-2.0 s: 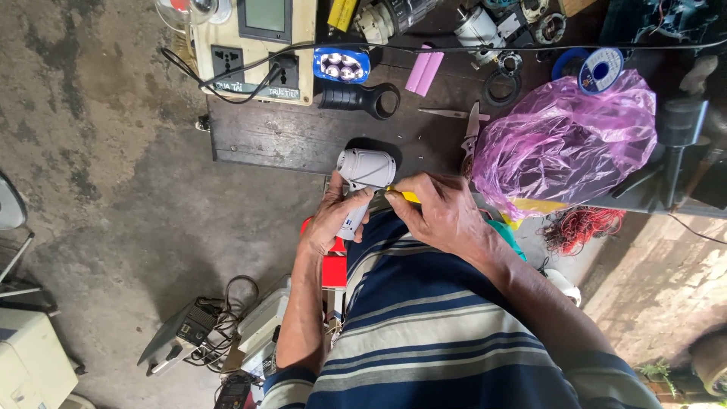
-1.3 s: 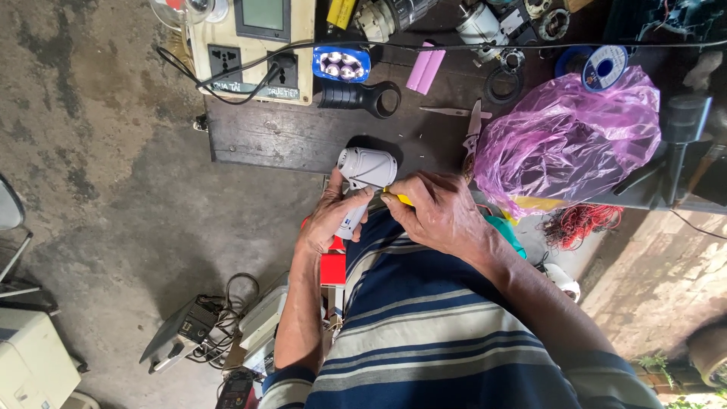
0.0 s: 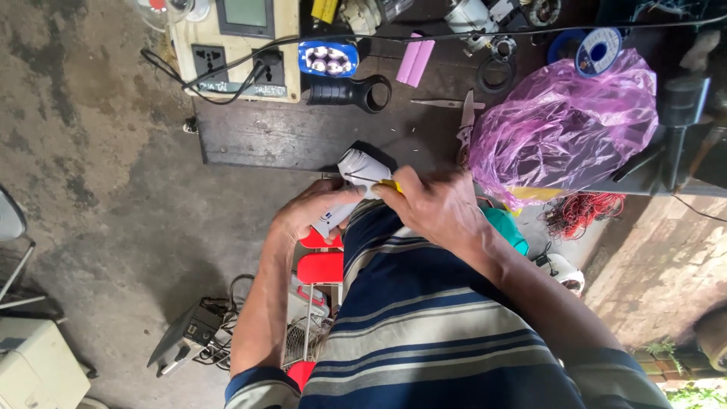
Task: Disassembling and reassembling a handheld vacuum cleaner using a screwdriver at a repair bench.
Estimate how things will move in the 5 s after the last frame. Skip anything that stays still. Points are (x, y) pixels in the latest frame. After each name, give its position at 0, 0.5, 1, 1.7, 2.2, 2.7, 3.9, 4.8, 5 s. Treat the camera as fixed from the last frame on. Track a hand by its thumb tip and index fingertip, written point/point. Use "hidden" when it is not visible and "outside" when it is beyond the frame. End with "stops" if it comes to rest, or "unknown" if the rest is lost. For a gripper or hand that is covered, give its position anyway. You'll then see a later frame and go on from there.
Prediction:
light grey handheld vacuum body: (354, 187) (338, 204) (337, 204) (335, 205) (336, 207) (336, 207) (361, 176) (364, 153) (365, 154)
yellow-handled screwdriver: (387, 185) (358, 168) (349, 163) hidden hidden hidden hidden (419, 208) (422, 210)
left hand: (367, 190)/(361, 195) (360, 193)/(359, 186) (359, 194)/(360, 186) (359, 193)/(359, 190) (359, 195)/(360, 190) (358, 193)/(360, 189) (364, 197)/(356, 182) (371, 177)/(348, 133) (368, 178)/(350, 136)
right hand: (383, 188)/(399, 187) (340, 177)/(368, 168) (331, 167)/(340, 144) (329, 169)/(351, 157) (324, 174)/(348, 158) (331, 167)/(346, 162) (353, 196)/(371, 197) (414, 212)/(419, 205) (419, 214)/(423, 214)

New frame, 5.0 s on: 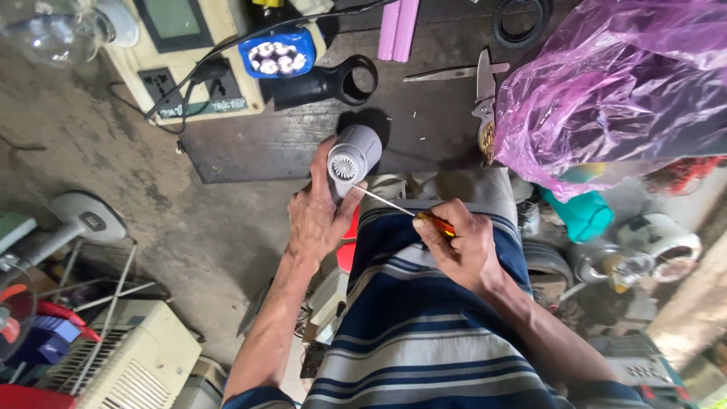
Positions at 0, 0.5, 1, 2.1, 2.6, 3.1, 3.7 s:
light grey handheld vacuum body: (353, 159) (372, 166) (377, 220) (371, 207) stops
yellow-handled screwdriver: (427, 219) (421, 213) (407, 260) (417, 253) (413, 245) (416, 243) (418, 239)
left hand: (361, 186)/(332, 141) (365, 197)/(351, 149) (379, 235)/(359, 211) (379, 224)/(361, 205) (379, 216)/(366, 200) stops
right hand: (422, 225)/(429, 224) (406, 214)/(419, 213) (418, 243)/(409, 244) (408, 242)/(424, 236) (417, 241)/(411, 237) stops

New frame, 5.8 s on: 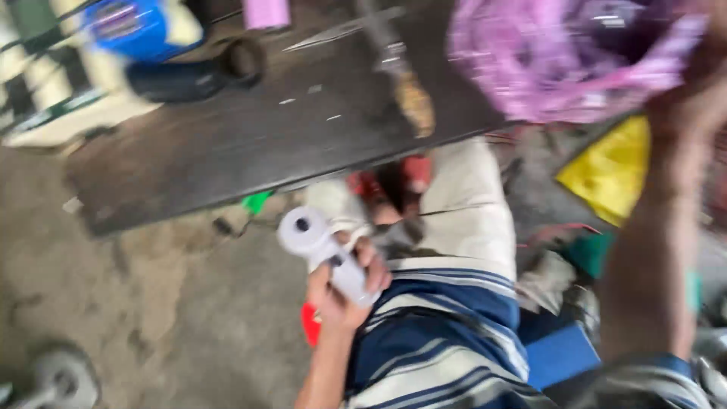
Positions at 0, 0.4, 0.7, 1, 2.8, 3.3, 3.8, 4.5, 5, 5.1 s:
light grey handheld vacuum body: (325, 250) (313, 253) (338, 265) (347, 279) hidden hidden (354, 303) (322, 344) (329, 350) (329, 350)
left hand: (328, 266)/(348, 246) (332, 259)/(340, 226) (362, 271)/(374, 246) (322, 331)/(308, 250) (259, 280)/(292, 253) (255, 280)/(292, 252) (218, 313)/(260, 235) (313, 195)/(313, 193) (332, 185)/(316, 191) (331, 184)/(316, 191)
right hand: (700, 47)/(692, 20) (626, 165)/(616, 168) (373, 265)/(376, 241) (367, 280)/(373, 254) outside outside (365, 339)/(359, 318) (337, 364)/(336, 325) (344, 366)/(336, 332) (346, 365)/(333, 333)

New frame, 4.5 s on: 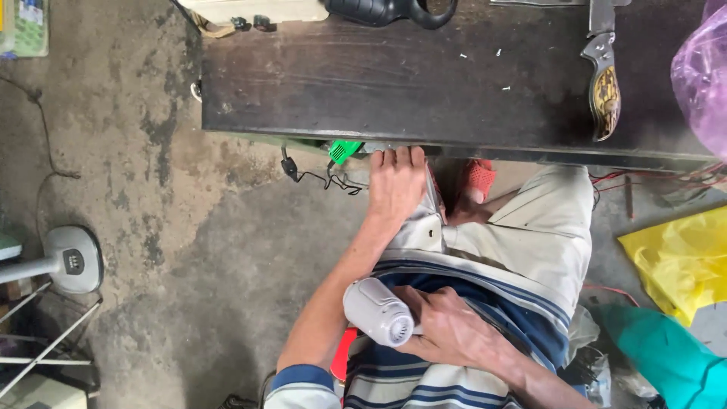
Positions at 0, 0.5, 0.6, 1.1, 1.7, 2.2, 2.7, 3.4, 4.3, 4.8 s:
light grey handheld vacuum body: (378, 312) (379, 320) (380, 321) (379, 323) (424, 280) (461, 273) (475, 254) (452, 211) (436, 222) (427, 228)
black plastic grip cover with ring: (389, 10) (389, 10) (389, 10) (389, 10) (389, 10) (389, 10) (430, 8) (420, 243) (424, 256) (429, 253)
left hand: (410, 166)/(413, 165) (431, 163)/(414, 163) (431, 162)/(413, 163) (428, 157)/(411, 155) (407, 200)/(406, 195) (408, 208)/(410, 208) (419, 35)/outside (440, 230)/(423, 216) (429, 239)/(434, 219) (406, 249)/(434, 214)
right hand: (389, 337)/(396, 300) (391, 341)/(389, 307) (395, 341)/(387, 306) (392, 344)/(393, 311) (410, 316)/(414, 302) (453, 301)/(437, 312) (468, 281)/(452, 281) (458, 249)/(474, 201) (456, 257)/(451, 220) (450, 268)/(442, 226)

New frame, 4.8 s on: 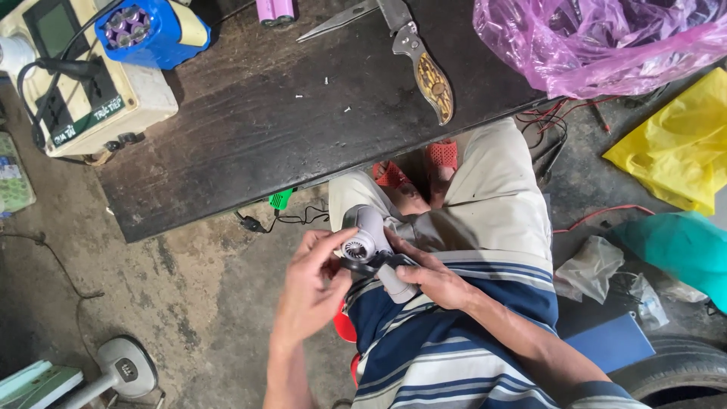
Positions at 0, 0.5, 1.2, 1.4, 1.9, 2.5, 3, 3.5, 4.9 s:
light grey handheld vacuum body: (369, 241) (364, 254) (351, 255) (353, 254) (362, 258) (365, 267) (357, 266) (352, 267) (352, 301)
black plastic grip cover with ring: (381, 262) (386, 272) (396, 249) (396, 262) (394, 282) (395, 293) (389, 296) (383, 292) (382, 306)
left hand: (345, 273)/(356, 232) (323, 240)/(359, 241) (339, 257)/(335, 231) (358, 263)/(328, 231) (366, 263)/(342, 236) (358, 250)/(350, 239) (355, 255)/(340, 244) (349, 263)/(331, 243) (363, 323)/(324, 287)
right hand: (399, 272)/(386, 232) (400, 267)/(394, 244) (396, 261)/(402, 243) (385, 268)/(396, 255) (384, 278)/(391, 268) (388, 275)/(378, 231) (381, 280)/(383, 228) (383, 301)/(383, 296) (383, 310)/(379, 271)

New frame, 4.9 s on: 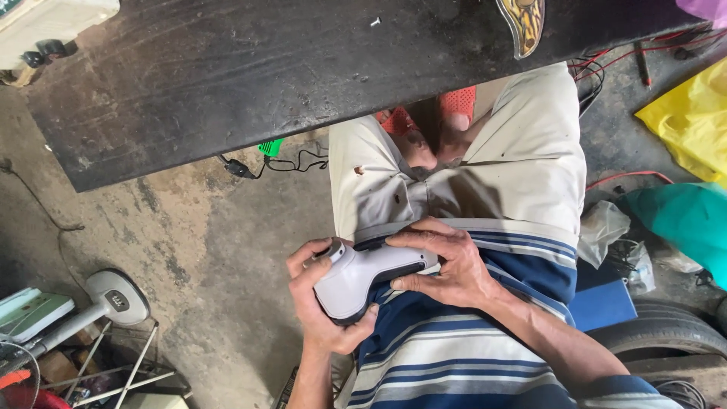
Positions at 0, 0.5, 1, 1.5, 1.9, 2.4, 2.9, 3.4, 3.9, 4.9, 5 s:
light grey handheld vacuum body: (359, 276) (364, 281) (366, 275) (367, 283) (356, 265) (369, 262) (383, 280) (384, 281) (396, 283) (355, 239) (355, 230)
black plastic grip cover with ring: (389, 276) (397, 279) (396, 276) (399, 282) (385, 265) (403, 268) (424, 289) (417, 291) (430, 292) (381, 257) (382, 249)
left hand: (371, 303)/(328, 263) (380, 306)/(338, 286) (382, 303)/(330, 275) (384, 309)/(326, 299) (376, 296)/(314, 244) (383, 310)/(347, 234) (416, 306)/(387, 245) (402, 294)/(397, 246) (413, 300)/(407, 250) (353, 255)/(348, 206) (362, 246)/(343, 195)
right hand: (393, 286)/(391, 241) (396, 288)/(387, 244) (410, 275)/(399, 230) (419, 273)/(407, 235) (409, 276)/(402, 230) (413, 273)/(386, 237) (411, 240)/(401, 263) (417, 280)/(390, 246) (427, 287)/(408, 258) (404, 263)/(408, 283) (405, 256)/(400, 276)

